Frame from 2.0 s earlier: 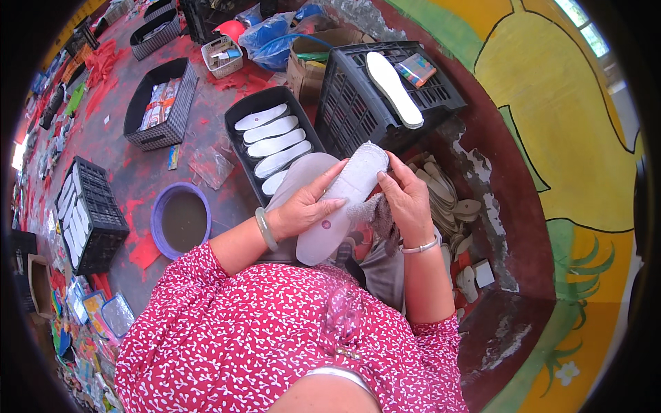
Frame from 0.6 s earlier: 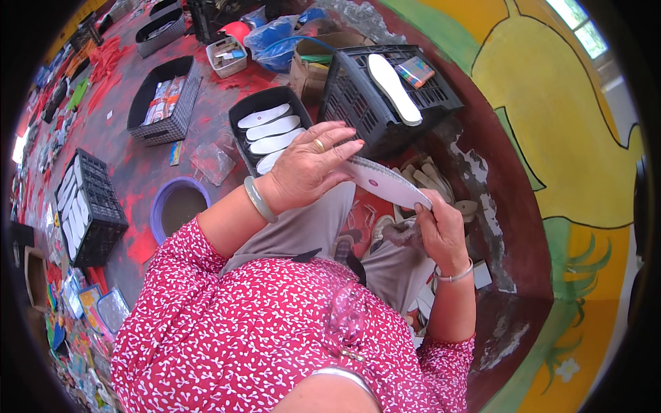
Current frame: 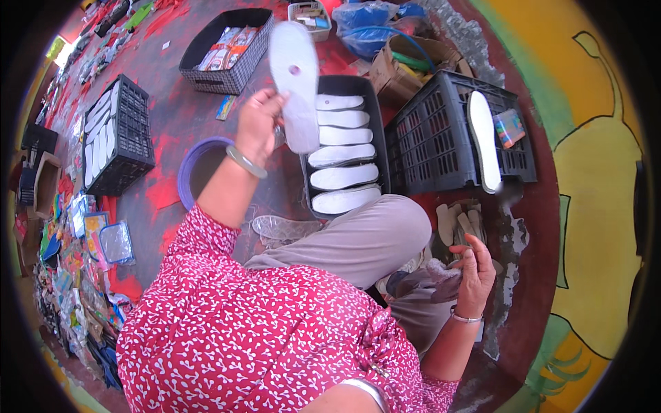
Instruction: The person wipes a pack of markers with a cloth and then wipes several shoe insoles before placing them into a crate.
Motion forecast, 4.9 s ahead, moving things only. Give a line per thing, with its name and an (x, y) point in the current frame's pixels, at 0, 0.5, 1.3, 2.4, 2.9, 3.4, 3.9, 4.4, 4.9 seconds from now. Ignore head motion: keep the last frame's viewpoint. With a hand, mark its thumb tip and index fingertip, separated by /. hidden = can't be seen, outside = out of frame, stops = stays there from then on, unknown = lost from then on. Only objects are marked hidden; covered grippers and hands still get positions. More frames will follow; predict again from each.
white insole with round logo: (295, 88) (317, 101) (277, 84) (338, 135) (343, 133) stops
grey cloth: (439, 279) (445, 281) (440, 281) (437, 272) (438, 271) (439, 290) (434, 315) (438, 317) (437, 322)
left hand: (286, 99)/(287, 96) (310, 104)/(310, 100) (269, 91)/(270, 89) (332, 133)/(332, 135) (333, 142)/(332, 126) (330, 146)/(331, 128) (308, 187)/(302, 189) (315, 185)/(313, 191) (330, 236)/(322, 234)
right hand: (468, 249)/(469, 235) (470, 257)/(463, 252) (464, 257)/(458, 252) (458, 252)/(452, 248) (460, 251)/(454, 248) (462, 270)/(457, 266) (463, 298)/(459, 293) (463, 297)/(459, 292) unknown

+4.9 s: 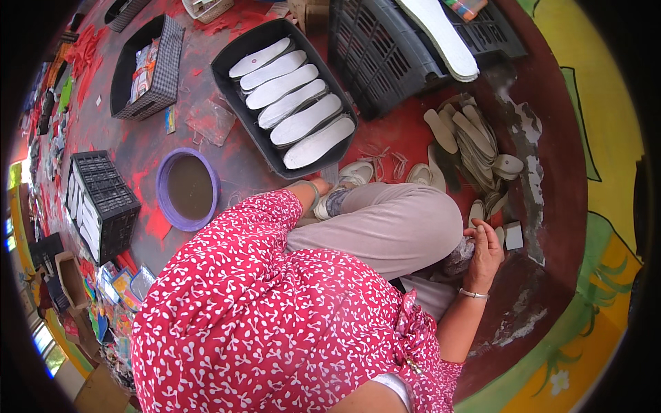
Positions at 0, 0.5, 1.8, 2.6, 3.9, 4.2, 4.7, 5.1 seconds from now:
grey cloth: (458, 257) (458, 264) (499, 284) (449, 275) (454, 105) (482, 117) (465, 178) (494, 149)
white insole: (439, 29) (439, 29) (439, 29) (439, 29) (435, 19) (457, 26) (406, 51) (414, 124)
tan insole: hidden (379, 116) (431, 156) stops
left hand: (326, 187)/(319, 188) (380, 119)/(384, 120) (295, 120)/(299, 121) (420, 94)/(416, 105) (382, 36)/(389, 47) (404, 28)/(413, 37) (387, 24)/(402, 14) (426, 85)/(442, 94)

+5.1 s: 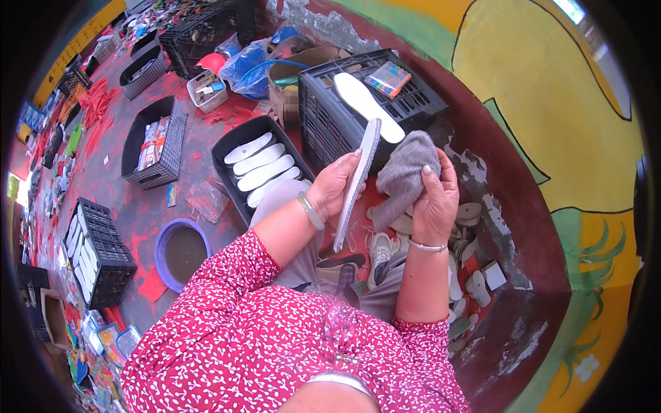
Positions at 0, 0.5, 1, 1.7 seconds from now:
grey cloth: (405, 176) (399, 162) (346, 163) (378, 175)
white insole: (357, 183) (365, 190) (341, 171) (363, 170)
left hand: (357, 151)/(371, 155) (370, 163)/(379, 168) (334, 137)/(346, 146) (354, 149)/(361, 157)
right hand: (427, 169)/(435, 148) (396, 162)/(403, 142) (347, 188)/(343, 173) (389, 166)/(394, 143)

